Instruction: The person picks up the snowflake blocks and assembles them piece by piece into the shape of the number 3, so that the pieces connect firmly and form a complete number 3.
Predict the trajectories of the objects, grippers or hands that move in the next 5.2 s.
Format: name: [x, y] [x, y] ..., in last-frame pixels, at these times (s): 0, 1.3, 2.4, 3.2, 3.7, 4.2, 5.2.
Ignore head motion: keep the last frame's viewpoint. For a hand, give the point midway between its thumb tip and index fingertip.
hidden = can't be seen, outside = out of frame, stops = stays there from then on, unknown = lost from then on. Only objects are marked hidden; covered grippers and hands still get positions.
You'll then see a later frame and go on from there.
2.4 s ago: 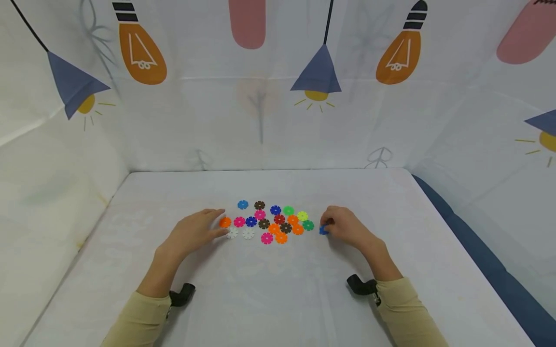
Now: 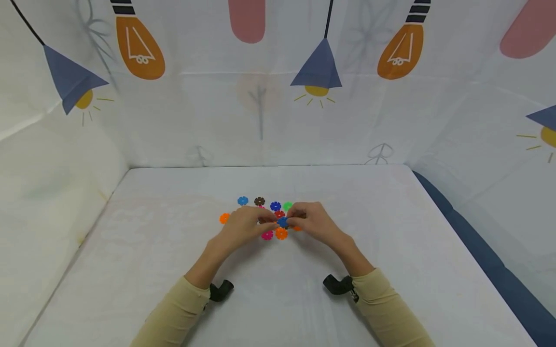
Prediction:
light blue snowflake block: [283, 223] [274, 220] [271, 219] stops
dark green snowflake block: [307, 222] [307, 222] [307, 222] [306, 220] [308, 219] [306, 217] [296, 207]
left hand: [278, 228] [269, 226] [266, 226] [267, 223] [267, 223] [267, 221] [268, 218]
right hand: [287, 224] [299, 219] [308, 221] [308, 223] [309, 224] [309, 222] [297, 211]

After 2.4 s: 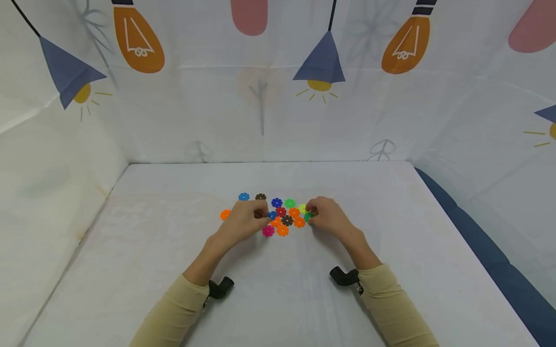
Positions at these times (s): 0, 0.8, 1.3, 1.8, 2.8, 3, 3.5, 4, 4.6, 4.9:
dark green snowflake block: [308, 217] [309, 217] [310, 217] [308, 214] [299, 205] [296, 204] [291, 207] [286, 211] stops
left hand: [268, 223] [269, 220] [269, 220] [269, 218] [270, 215] [270, 214] [271, 212] [273, 213] [273, 215] [275, 217]
right hand: [310, 218] [310, 220] [311, 221] [311, 219] [299, 208] [297, 207] [292, 211] [288, 215] stops

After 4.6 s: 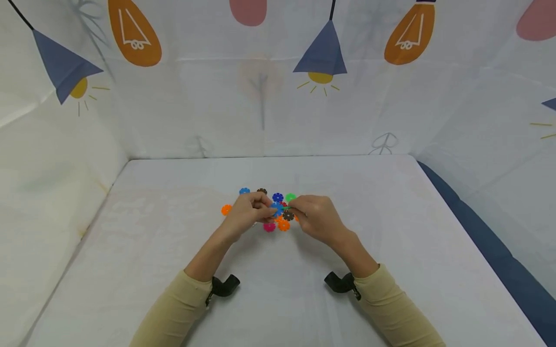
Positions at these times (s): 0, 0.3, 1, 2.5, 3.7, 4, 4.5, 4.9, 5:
dark green snowflake block: [286, 209] [285, 211] [282, 204] [279, 200] [279, 200] [279, 200] [280, 202] [282, 206] [282, 207]
orange snowflake block: [297, 219] [297, 219] [297, 219] [297, 219] [295, 219] [295, 208] stops
right hand: [289, 212] [289, 214] [290, 207] [300, 220] [295, 219] [296, 209] [297, 201] stops

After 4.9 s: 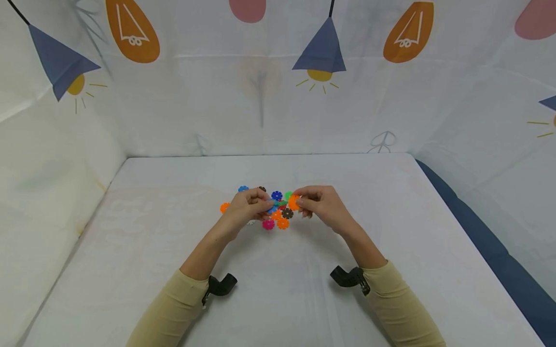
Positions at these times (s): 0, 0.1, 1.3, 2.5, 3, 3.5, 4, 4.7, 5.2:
light blue snowflake block: [272, 208] [272, 209] [271, 212] [270, 210] [269, 221] [264, 223] [259, 221] stops
dark green snowflake block: [281, 203] [281, 204] [280, 209] [279, 208] [276, 214] [272, 217] [265, 215] stops
orange snowflake block: [295, 202] [294, 202] [290, 207] [289, 207] [284, 208] [279, 210] [276, 208] stops
right hand: [295, 201] [294, 202] [289, 206] [288, 205] [284, 206] [282, 207] [288, 210] [286, 215] [290, 215]

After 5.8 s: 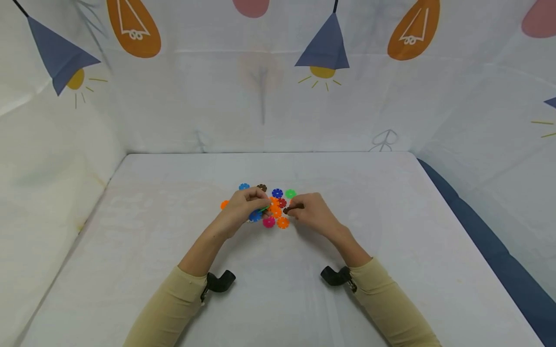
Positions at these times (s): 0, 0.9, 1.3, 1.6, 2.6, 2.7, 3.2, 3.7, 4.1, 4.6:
brown snowflake block: [288, 210] [285, 200] [286, 201] [284, 202] [284, 200] [283, 200] [280, 200] [278, 197] stops
right hand: [288, 215] [282, 206] [281, 206] [281, 207] [282, 203] [282, 203] [281, 202] [285, 207] [283, 226] [284, 227]

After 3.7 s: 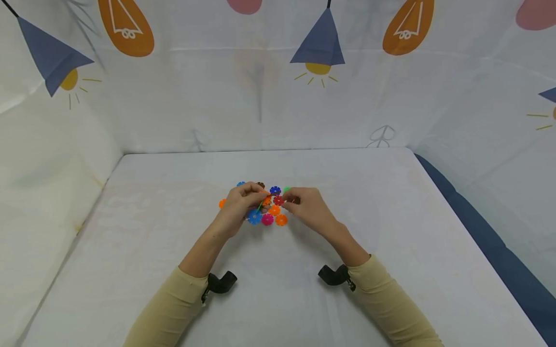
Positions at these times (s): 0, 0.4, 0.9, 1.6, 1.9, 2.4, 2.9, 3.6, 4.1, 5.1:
light blue snowflake block: [255, 217] [254, 217] [255, 217] [255, 216] [254, 216] [252, 216] [251, 215] [254, 218] [252, 220] [256, 231]
dark green snowflake block: [260, 206] [259, 207] [259, 207] [259, 206] [259, 206] [257, 205] [257, 205] [260, 210] [259, 213] [260, 221]
orange snowflake block: [267, 200] [265, 200] [266, 199] [266, 199] [266, 199] [265, 199] [265, 200] [268, 205] [268, 207] [263, 211]
orange snowflake block: [281, 220] [281, 220] [281, 220] [280, 223] [279, 215] [285, 200] [287, 195] [286, 198] [283, 200] [280, 200]
right hand: [282, 205] [281, 223] [282, 225] [282, 225] [280, 217] [285, 199] [287, 193] [286, 194] stops

